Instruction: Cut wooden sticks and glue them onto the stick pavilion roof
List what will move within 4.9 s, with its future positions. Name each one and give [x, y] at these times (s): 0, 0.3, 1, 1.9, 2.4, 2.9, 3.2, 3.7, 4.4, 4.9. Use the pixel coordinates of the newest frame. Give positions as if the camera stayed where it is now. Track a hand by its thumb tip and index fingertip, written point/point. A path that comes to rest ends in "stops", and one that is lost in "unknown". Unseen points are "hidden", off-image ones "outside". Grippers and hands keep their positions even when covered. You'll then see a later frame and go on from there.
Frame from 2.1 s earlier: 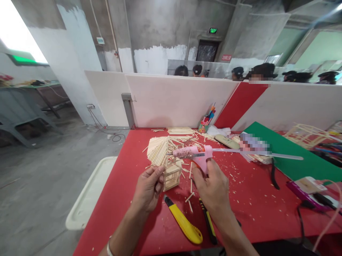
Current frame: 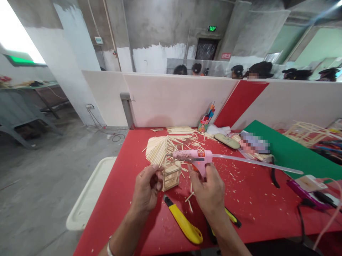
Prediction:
pink hot glue gun: [197, 157] [196, 157] [196, 157] [195, 157] [195, 155] [195, 152] [198, 152] [195, 160] [198, 165] [188, 159]
left hand: [158, 164]/[162, 170] [163, 166]/[160, 174] [162, 169]/[156, 172] [160, 166]/[158, 173] [161, 166]/[159, 172] [160, 166]/[159, 172] [158, 166]/[161, 170] [161, 169]/[160, 174] [166, 169]/[163, 172] [164, 167]/[167, 172]
right hand: [191, 168]/[197, 169] [191, 168]/[197, 168] [190, 168]/[196, 170] [191, 168]/[197, 170] [190, 165]/[197, 166] [190, 162]/[196, 161] [192, 163]/[199, 164] [191, 172]/[197, 172] [190, 177]/[198, 177] [182, 170]/[190, 173]

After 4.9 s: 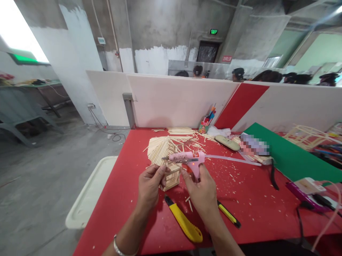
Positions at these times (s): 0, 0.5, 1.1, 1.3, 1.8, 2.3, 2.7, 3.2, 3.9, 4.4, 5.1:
pink hot glue gun: [189, 159] [190, 158] [195, 160] [211, 163] [243, 188] [244, 192] stops
short wooden stick: [166, 164] [165, 163] [153, 169] [165, 178] [199, 205] [192, 199] [187, 194] [179, 187] [160, 174] [160, 175] [160, 163]
left hand: [166, 165]/[168, 171] [165, 165]/[168, 171] [155, 172]/[156, 185] [165, 178]/[166, 194] [203, 206]/[206, 210] [182, 190]/[184, 184] [175, 189]/[179, 186] [178, 186]/[176, 187] [160, 175]/[159, 172] [160, 175]/[161, 179] [159, 165]/[158, 169]
right hand: [183, 169]/[191, 172] [184, 170]/[191, 172] [193, 173]/[196, 176] [212, 178]/[212, 182] [250, 199]/[252, 202] [200, 185]/[197, 184] [190, 177]/[187, 175] [187, 187]/[179, 186] [168, 182]/[163, 178] [163, 175]/[159, 173] [164, 166]/[163, 157]

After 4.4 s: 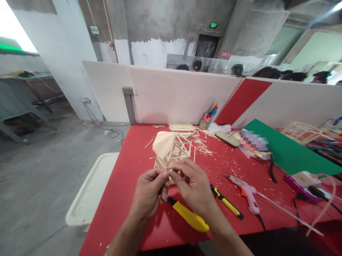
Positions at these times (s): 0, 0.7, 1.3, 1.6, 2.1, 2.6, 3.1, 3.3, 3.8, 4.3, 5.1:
yellow and black cutting pliers: [220, 196] [220, 196] [220, 196] [220, 196] [213, 189] [227, 196] [215, 196] [214, 194] [211, 196] [218, 193] [217, 191]
short wooden stick: [169, 171] [167, 159] [168, 159] [168, 171] [199, 189] [204, 185] [212, 181] [211, 180] [211, 180] [204, 178] [202, 182]
left hand: [169, 171]/[169, 175] [167, 161]/[165, 165] [167, 161]/[166, 164] [169, 174]/[169, 177] [203, 194]/[199, 193] [210, 189]/[205, 186] [216, 184]/[210, 179] [215, 183]/[211, 179] [213, 184]/[213, 180] [208, 181]/[203, 176] [207, 184]/[203, 189]
right hand: [173, 171]/[168, 169] [172, 162]/[170, 152] [174, 163]/[171, 151] [175, 170]/[171, 162] [208, 202]/[214, 185] [234, 219]/[222, 194] [223, 225]/[224, 194] [220, 222]/[224, 192] [214, 217]/[213, 192] [223, 215]/[218, 191] [220, 201]/[224, 186]

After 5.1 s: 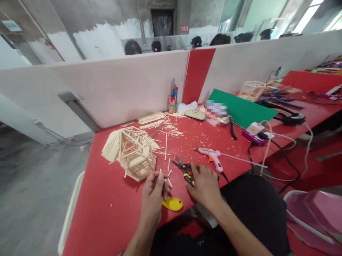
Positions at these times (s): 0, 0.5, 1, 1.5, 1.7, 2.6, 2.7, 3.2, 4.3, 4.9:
pink hot glue gun: [212, 154] [212, 154] [212, 154] [212, 154] [212, 154] [212, 154] [212, 154] [212, 155] [125, 143] [122, 145]
yellow utility knife: [171, 203] [163, 198] [182, 193] [182, 193] [182, 193] [170, 185] [169, 186] [173, 185] stops
short wooden stick: [161, 173] [147, 189] [161, 186] [162, 186] [161, 187] [136, 189] [137, 189] [124, 184] [114, 164] [114, 167]
left hand: [164, 173]/[164, 179] [149, 191]/[151, 192] [162, 188]/[163, 191] [164, 187]/[165, 192] [163, 188]/[165, 193] [137, 192]/[140, 199] [137, 193]/[138, 199] [125, 185]/[126, 190] [116, 164]/[109, 177] [108, 169]/[111, 172]
right hand: [190, 179]/[191, 164] [166, 203]/[163, 195] [185, 202]/[179, 185] [186, 201]/[180, 186] [188, 200]/[180, 184] [172, 189]/[169, 180] [170, 192]/[167, 185] [213, 162]/[216, 159] [126, 157]/[130, 153] [129, 157]/[130, 155]

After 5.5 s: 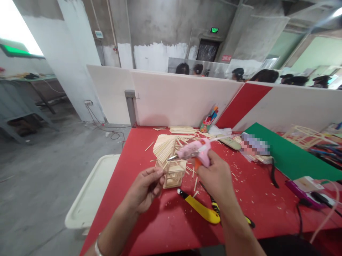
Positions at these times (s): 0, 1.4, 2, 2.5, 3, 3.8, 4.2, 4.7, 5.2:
pink hot glue gun: [196, 150] [245, 187] stops
yellow and black cutting pliers: hidden [226, 201] [209, 204] [205, 205] [203, 205] [201, 204] [209, 193] [217, 196] [217, 196]
short wooden stick: [166, 166] [212, 193] [221, 192] [220, 193] [222, 194] [213, 187] [212, 186] [193, 178] [172, 158]
left hand: [166, 173]/[165, 176] [220, 201]/[212, 200] [230, 200]/[221, 196] [227, 200]/[219, 197] [225, 197]/[223, 194] [218, 190]/[211, 187] [218, 191]/[212, 190] [195, 180]/[190, 182] [172, 164]/[170, 169]
right hand: [201, 163]/[201, 162] [247, 229]/[237, 202] [234, 237]/[231, 204] [231, 241]/[226, 204] [232, 240]/[227, 205] [225, 230]/[220, 216] [229, 210]/[230, 197] [200, 173]/[194, 171] [181, 162]/[174, 153]

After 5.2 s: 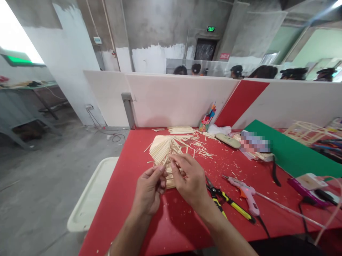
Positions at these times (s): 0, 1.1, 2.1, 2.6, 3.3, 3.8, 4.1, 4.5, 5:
left hand: [166, 166]/[164, 171] [161, 163]/[160, 168] [161, 162]/[161, 169] [161, 162]/[160, 168] [161, 161]/[162, 167] [159, 164]/[157, 167] [159, 163]/[157, 168] stops
right hand: [175, 163]/[169, 155] [170, 169]/[163, 157] [170, 169]/[163, 158] [169, 170]/[163, 157] stops

